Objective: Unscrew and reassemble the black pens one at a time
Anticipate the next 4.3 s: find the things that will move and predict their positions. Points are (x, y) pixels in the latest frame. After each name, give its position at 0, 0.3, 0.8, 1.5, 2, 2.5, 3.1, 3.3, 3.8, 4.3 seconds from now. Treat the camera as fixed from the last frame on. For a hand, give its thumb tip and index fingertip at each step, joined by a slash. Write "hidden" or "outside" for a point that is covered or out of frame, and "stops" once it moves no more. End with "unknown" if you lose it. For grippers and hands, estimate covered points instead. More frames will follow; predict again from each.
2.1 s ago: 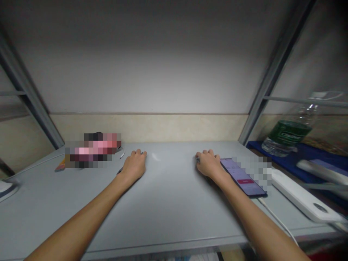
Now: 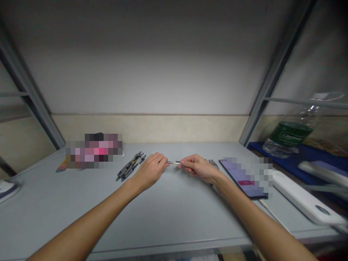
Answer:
black click pen: (171, 164) (171, 164) (174, 156) (174, 157) (176, 155) (174, 154) (174, 154) (174, 155) (174, 152) (172, 151)
left hand: (169, 165)/(166, 166) (166, 166)/(163, 168) (166, 160)/(166, 159) (162, 153)/(162, 165) (162, 154)/(160, 157) (160, 152)/(159, 155) (161, 154)/(158, 156) (161, 154)/(159, 156) (159, 152)/(157, 156) (156, 151)/(155, 154)
right hand: (180, 161)/(178, 169) (178, 163)/(180, 171) (183, 154)/(182, 161) (184, 157)/(178, 157) (185, 157)/(183, 153) (183, 155)/(183, 155) (183, 157)/(183, 156) (184, 154)/(184, 158) (186, 154)/(186, 152) (190, 152)/(187, 149)

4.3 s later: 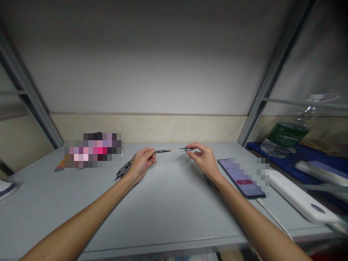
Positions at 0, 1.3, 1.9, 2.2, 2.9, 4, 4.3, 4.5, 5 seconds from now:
left hand: (156, 150)/(154, 154) (160, 154)/(158, 155) (160, 154)/(158, 155) (158, 153)/(156, 155) (159, 154)/(158, 155) stops
right hand: (189, 152)/(186, 148) (184, 153)/(184, 160) (185, 152)/(187, 165) (183, 155)/(183, 151) (182, 154)/(184, 165) (182, 158)/(181, 150) (183, 158)/(181, 155) stops

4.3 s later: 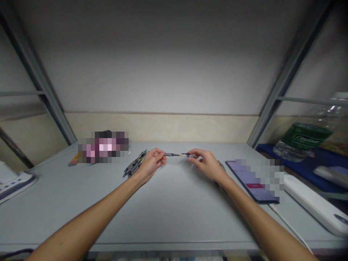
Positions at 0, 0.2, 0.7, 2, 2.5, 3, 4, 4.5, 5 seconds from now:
right hand: (190, 158)/(187, 155) (190, 157)/(187, 155) (189, 158)/(187, 156) (188, 161)/(186, 161) (188, 161)/(186, 162) (188, 161)/(186, 163) (188, 163)/(186, 165) (188, 159)/(190, 167) (188, 157)/(187, 157)

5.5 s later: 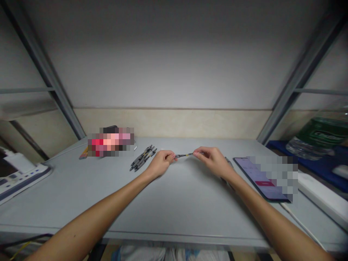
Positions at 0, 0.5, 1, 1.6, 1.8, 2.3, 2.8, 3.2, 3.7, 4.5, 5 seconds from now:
black click pen: (187, 155) (189, 152) (219, 155) (223, 155) (222, 156) (219, 154) (210, 164) hidden hidden hidden hidden
black click pen: hidden hidden hidden hidden hidden hidden (157, 157) (159, 158) (173, 159) (184, 159) (185, 160)
left hand: (176, 155)/(176, 162) (179, 156)/(180, 160) (173, 157)/(173, 155) (158, 153)/(156, 149) (155, 153)/(155, 150) (156, 155)/(159, 152) (160, 157)/(163, 152) (162, 157)/(162, 154) (174, 159)/(174, 159) (182, 161)/(176, 161) (181, 162)/(175, 163)
right hand: (194, 153)/(193, 157) (198, 148)/(195, 150) (228, 134)/(228, 145) (231, 135)/(233, 146) (229, 136)/(233, 146) (223, 136)/(221, 141) (202, 152)/(203, 151) (204, 155)/(206, 147) (192, 159)/(190, 153) (193, 157)/(193, 167) (192, 158)/(194, 167)

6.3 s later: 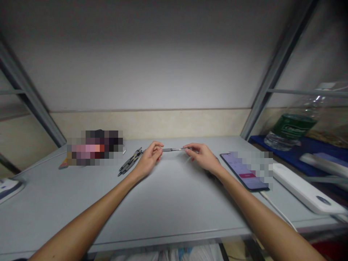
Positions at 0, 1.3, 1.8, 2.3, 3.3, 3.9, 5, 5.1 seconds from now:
left hand: (163, 150)/(164, 150) (162, 149)/(159, 150) (161, 149)/(159, 150) (158, 146)/(157, 149) (156, 145)/(155, 147) (158, 146)/(157, 148) (163, 150)/(160, 150) (163, 150)/(160, 150)
right hand: (185, 150)/(182, 150) (185, 149)/(185, 151) (187, 147)/(185, 152) (191, 145)/(190, 144) (195, 142)/(193, 138) (193, 143)/(191, 139) (187, 147)/(194, 159) (188, 144)/(193, 159)

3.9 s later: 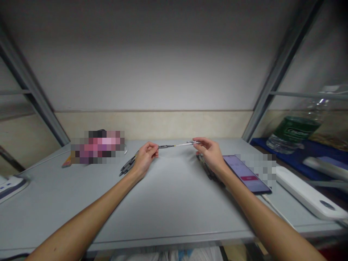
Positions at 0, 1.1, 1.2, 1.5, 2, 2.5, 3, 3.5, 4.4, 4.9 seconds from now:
black click pen: (176, 146) (177, 152) (177, 152) (176, 149) (177, 149) (177, 150) (176, 150) (176, 152) (178, 155) (179, 156)
left hand: (159, 147)/(158, 149) (164, 151)/(161, 151) (164, 151)/(161, 150) (163, 150)/(160, 150) (163, 150)/(160, 150) (163, 150)/(160, 151) (163, 150)/(160, 150) (163, 150)/(160, 152) (168, 158)/(170, 161) (166, 159)/(170, 158)
right hand: (194, 145)/(192, 140) (187, 148)/(194, 161) (189, 146)/(194, 160) (188, 147)/(187, 147) (187, 148)/(186, 152) (189, 147)/(187, 155) (188, 147)/(187, 156) (185, 152)/(186, 159) (185, 152)/(186, 160) (185, 152)/(189, 158)

